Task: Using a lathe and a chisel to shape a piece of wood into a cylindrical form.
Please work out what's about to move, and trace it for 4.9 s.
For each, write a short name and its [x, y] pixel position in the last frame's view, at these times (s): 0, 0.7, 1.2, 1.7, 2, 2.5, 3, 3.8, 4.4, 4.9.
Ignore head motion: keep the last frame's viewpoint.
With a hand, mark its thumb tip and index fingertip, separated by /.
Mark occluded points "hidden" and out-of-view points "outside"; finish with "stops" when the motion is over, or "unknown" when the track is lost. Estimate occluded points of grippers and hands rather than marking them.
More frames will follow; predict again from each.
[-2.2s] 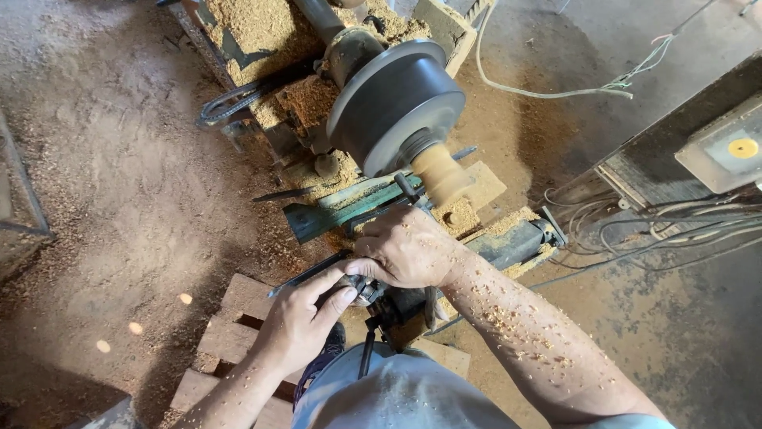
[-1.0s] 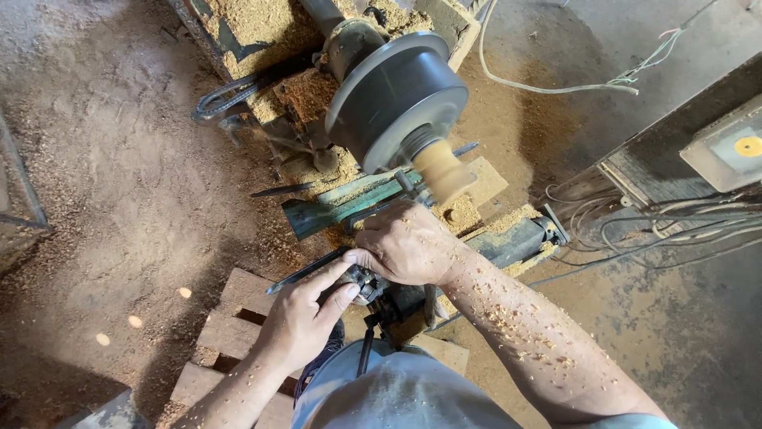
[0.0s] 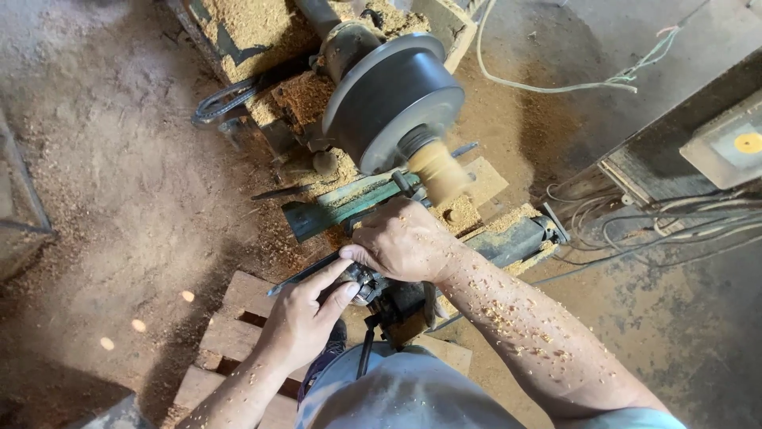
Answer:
long metal chisel in its sliding holder: [362, 238] [385, 234] [386, 233] [388, 230] [389, 230] [385, 231] [384, 233] [382, 233] [379, 233] [377, 242]
left hand: [352, 289]/[350, 254] [352, 292]/[347, 261] [352, 290]/[348, 257] [354, 287]/[349, 257] [356, 285]/[351, 254] [361, 284]/[354, 253] [364, 282]/[355, 251] [368, 284]/[358, 254] [366, 283]/[358, 253] [362, 296]/[356, 263]
right hand: [340, 252]/[370, 250] [347, 258]/[381, 250] [348, 255]/[378, 250] [348, 249]/[385, 247] [348, 247]/[387, 247] [345, 245]/[382, 244] [342, 243]/[381, 242] [340, 243]/[382, 242] [340, 243]/[375, 239] [343, 259]/[376, 250]

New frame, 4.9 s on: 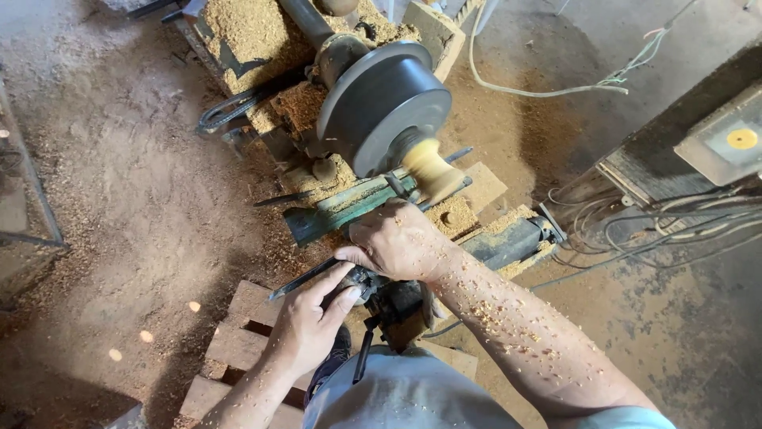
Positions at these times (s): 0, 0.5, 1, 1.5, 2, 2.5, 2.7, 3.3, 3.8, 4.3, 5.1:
right hand: [335, 254]/[368, 246] [335, 263]/[373, 249] [337, 259]/[373, 248] [337, 253]/[371, 245] [338, 250]/[372, 242] [338, 245]/[372, 241] [337, 244]/[372, 243] [339, 238]/[370, 236] [337, 233]/[368, 234] [336, 230]/[368, 234] [335, 251]/[368, 242]

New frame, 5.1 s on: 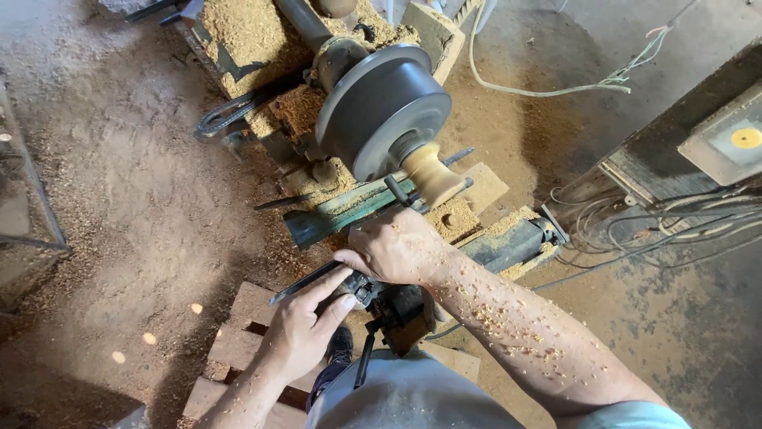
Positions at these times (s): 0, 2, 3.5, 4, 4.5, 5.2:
long metal chisel in its sliding holder: [370, 242] [380, 254] [383, 253] stops
right hand: [335, 257]/[369, 247] [332, 257]/[365, 262] [340, 262]/[364, 254] [341, 260]/[372, 258] [342, 257]/[393, 269] [343, 252]/[378, 256]

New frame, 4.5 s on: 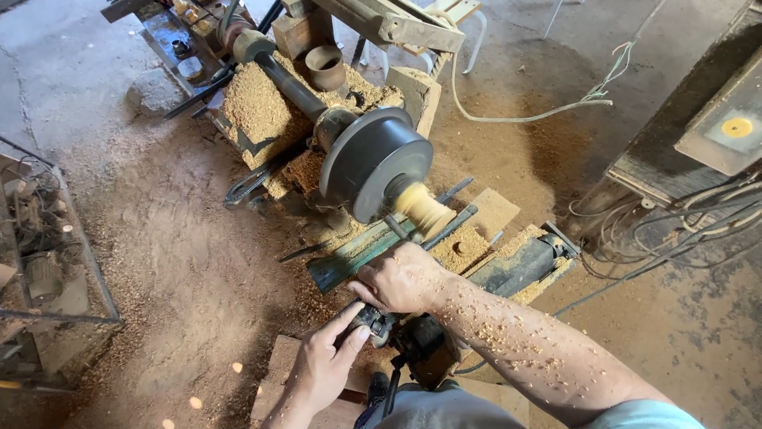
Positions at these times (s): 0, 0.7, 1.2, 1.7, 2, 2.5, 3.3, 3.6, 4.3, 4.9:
right hand: [351, 286]/[398, 292] [351, 281]/[384, 281] [351, 280]/[387, 282] [350, 278]/[383, 276] [350, 278]/[377, 277] [351, 280]/[386, 284] [350, 282]/[381, 281] [352, 281]/[383, 283] stops

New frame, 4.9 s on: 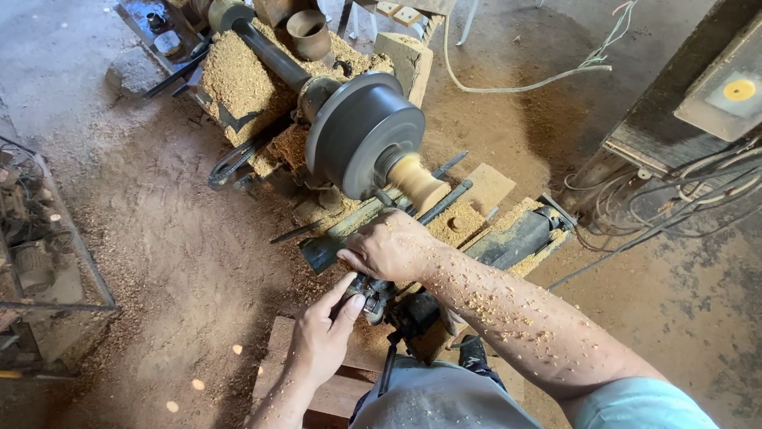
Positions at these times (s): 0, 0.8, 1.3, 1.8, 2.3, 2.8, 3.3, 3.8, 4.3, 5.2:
right hand: [341, 252]/[378, 255] [336, 250]/[371, 250] [335, 246]/[365, 245] [334, 246]/[365, 246] [337, 253]/[374, 256] [340, 262]/[375, 261] [342, 264]/[371, 259] [343, 265]/[373, 260] [343, 263]/[380, 263] [342, 259]/[381, 261]

